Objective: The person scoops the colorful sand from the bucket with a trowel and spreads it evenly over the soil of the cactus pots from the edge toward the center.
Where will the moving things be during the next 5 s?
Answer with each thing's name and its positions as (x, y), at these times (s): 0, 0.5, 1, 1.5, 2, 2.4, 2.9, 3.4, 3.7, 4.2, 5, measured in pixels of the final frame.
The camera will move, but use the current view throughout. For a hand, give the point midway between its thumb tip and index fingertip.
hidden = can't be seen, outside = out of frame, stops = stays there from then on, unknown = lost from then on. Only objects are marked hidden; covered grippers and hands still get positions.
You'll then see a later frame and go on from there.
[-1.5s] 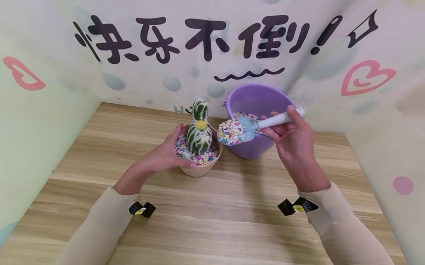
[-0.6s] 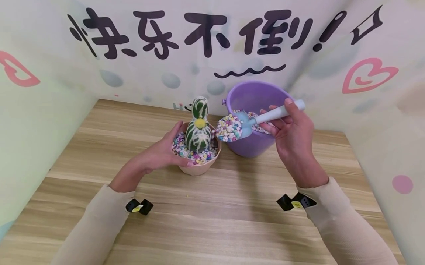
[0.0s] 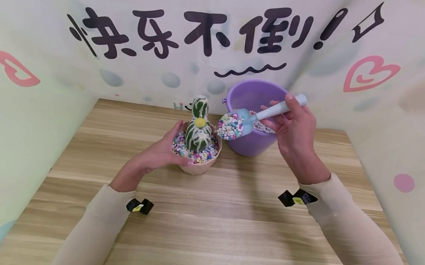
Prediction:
light blue trowel: (257, 116) (257, 116) (256, 113) (254, 113) (252, 111) (249, 109) (244, 107) (251, 104) (263, 98) (278, 91) (279, 93)
right hand: (285, 95) (284, 95) (283, 93) (281, 91) (278, 88) (273, 87) (266, 88) (276, 83) (293, 75) (308, 68) (298, 69)

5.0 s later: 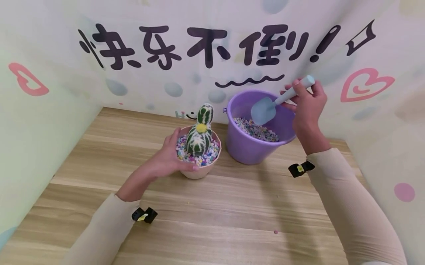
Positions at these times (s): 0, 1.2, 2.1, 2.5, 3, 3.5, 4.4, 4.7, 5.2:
light blue trowel: (277, 102) (263, 103) (258, 107) (258, 109) (260, 114) (264, 116) stops
right hand: (295, 80) (270, 86) (263, 95) (262, 96) (263, 96) (270, 92) (276, 96) (277, 96) (280, 94)

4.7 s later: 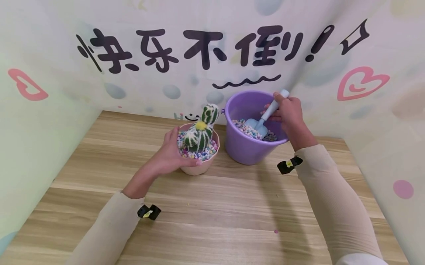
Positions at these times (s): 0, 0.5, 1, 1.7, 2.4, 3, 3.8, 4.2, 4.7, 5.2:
light blue trowel: (264, 119) (263, 117) (262, 116) (264, 112) (271, 108) (275, 115) (272, 129) (269, 134) (266, 139) (260, 147)
right hand: (274, 96) (276, 94) (278, 93) (284, 91) (295, 89) (303, 98) (302, 112) (298, 116) (294, 123) (290, 135)

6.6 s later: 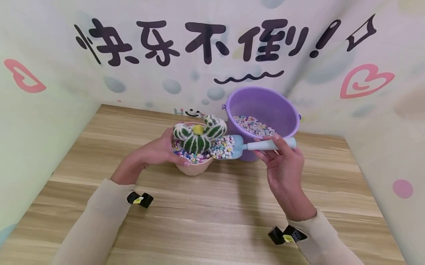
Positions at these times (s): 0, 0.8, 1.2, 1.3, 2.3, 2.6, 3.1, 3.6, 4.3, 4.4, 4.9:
light blue trowel: (248, 146) (246, 142) (246, 141) (246, 140) (243, 133) (242, 131) (239, 129) (239, 127) (260, 116) (262, 115) (271, 108)
left hand: (190, 145) (186, 143) (187, 143) (188, 143) (192, 145) (193, 146) (188, 143) (192, 145) (180, 144) (178, 145) (186, 146)
right hand: (274, 135) (270, 128) (269, 127) (269, 126) (265, 121) (261, 118) (255, 118) (254, 118) (286, 98) (288, 97) (299, 89)

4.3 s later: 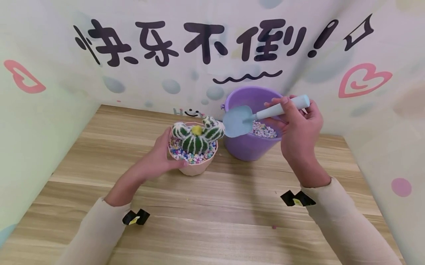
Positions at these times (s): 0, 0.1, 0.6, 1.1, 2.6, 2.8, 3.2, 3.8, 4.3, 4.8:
light blue trowel: (258, 116) (260, 115) (269, 108) (274, 102) (275, 98) (278, 99) (280, 102) (277, 108) (274, 110) (272, 112)
left hand: (180, 144) (178, 145) (185, 145) (184, 143) (190, 139) stops
right hand: (284, 99) (286, 97) (297, 89) (303, 80) (281, 75) (283, 76) (282, 79) (281, 87) (281, 90) (276, 92)

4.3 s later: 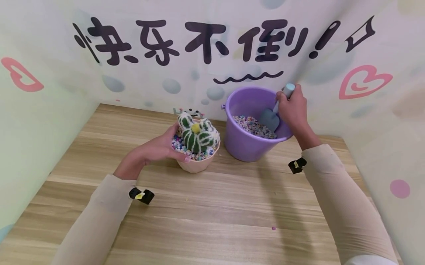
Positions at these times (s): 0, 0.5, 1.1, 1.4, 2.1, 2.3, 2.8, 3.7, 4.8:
light blue trowel: (275, 110) (272, 113) (271, 117) (270, 115) (275, 106) (276, 105) (281, 105) (268, 112) (252, 114)
right hand: (282, 91) (276, 93) (279, 92) (282, 91) (295, 88) (297, 87) (304, 89) (292, 95) (274, 91)

